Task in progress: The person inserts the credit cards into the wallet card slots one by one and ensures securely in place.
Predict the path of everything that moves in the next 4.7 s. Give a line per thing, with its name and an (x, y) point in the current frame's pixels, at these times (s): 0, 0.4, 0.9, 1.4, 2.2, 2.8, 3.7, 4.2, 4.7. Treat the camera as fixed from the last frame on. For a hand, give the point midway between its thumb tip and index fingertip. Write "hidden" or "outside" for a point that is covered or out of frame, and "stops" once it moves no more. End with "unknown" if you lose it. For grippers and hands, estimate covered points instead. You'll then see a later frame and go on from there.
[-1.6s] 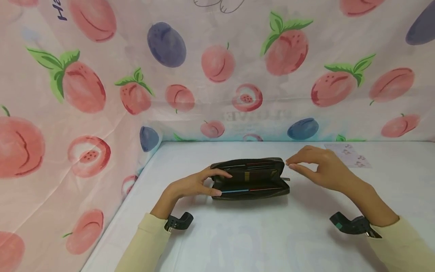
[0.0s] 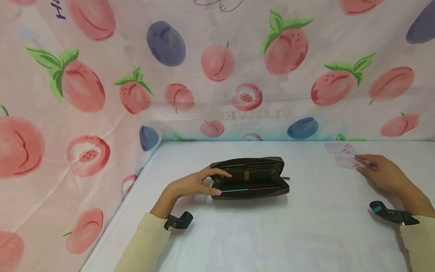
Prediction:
pale pink patterned card: (351, 161) (352, 162) (352, 160) (349, 158) (323, 143) (305, 145) (272, 154) (254, 171) (250, 181)
right hand: (356, 161) (355, 163) (355, 162) (355, 156) (331, 142) (314, 142) (280, 151) (260, 168) (257, 178)

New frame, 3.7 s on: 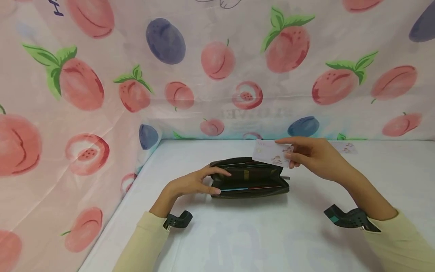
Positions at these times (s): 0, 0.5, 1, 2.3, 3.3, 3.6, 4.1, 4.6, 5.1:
pale pink patterned card: (273, 153) (254, 172) (250, 182) (246, 195) (233, 195) stops
right hand: (281, 151) (260, 168) (257, 178) (258, 204) (245, 202) (243, 201) (240, 198) (242, 200) (242, 195)

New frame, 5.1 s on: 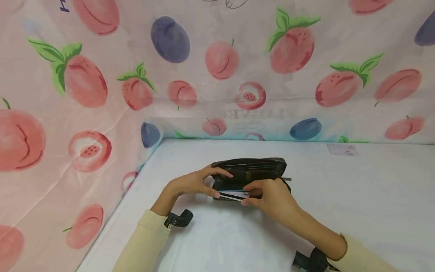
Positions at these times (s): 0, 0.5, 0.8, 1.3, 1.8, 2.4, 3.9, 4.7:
right hand: (244, 196) (244, 196) (243, 193) (246, 192) (247, 192) (243, 191) (230, 189) (233, 188)

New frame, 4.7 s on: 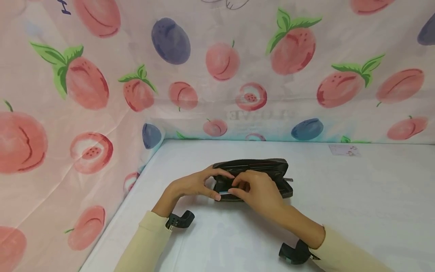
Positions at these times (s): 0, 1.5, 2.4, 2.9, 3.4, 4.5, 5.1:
pale pink patterned card: (345, 150) (346, 150) (337, 154) (333, 158) stops
right hand: (234, 189) (356, 149) (341, 159) (336, 162) (334, 157) (335, 163) (340, 160)

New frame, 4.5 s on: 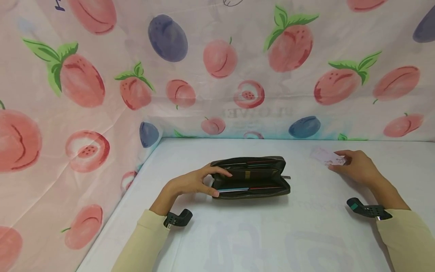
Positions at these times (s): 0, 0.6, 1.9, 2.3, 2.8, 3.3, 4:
pale pink patterned card: (328, 157) (329, 158) (313, 141) (302, 145) (292, 154) (274, 169) (262, 188)
right hand: (332, 160) (337, 157) (324, 141) (314, 145) (305, 154) (289, 168) (274, 185)

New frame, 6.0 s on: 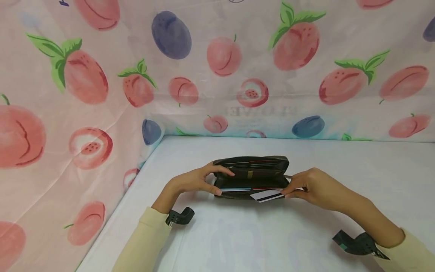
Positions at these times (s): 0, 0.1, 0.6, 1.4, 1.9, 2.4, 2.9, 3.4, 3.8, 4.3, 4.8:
right hand: (285, 198) (285, 199) (275, 200) (275, 203) (269, 200) (260, 205) (260, 204) (274, 200) (275, 197) (277, 193) (279, 192)

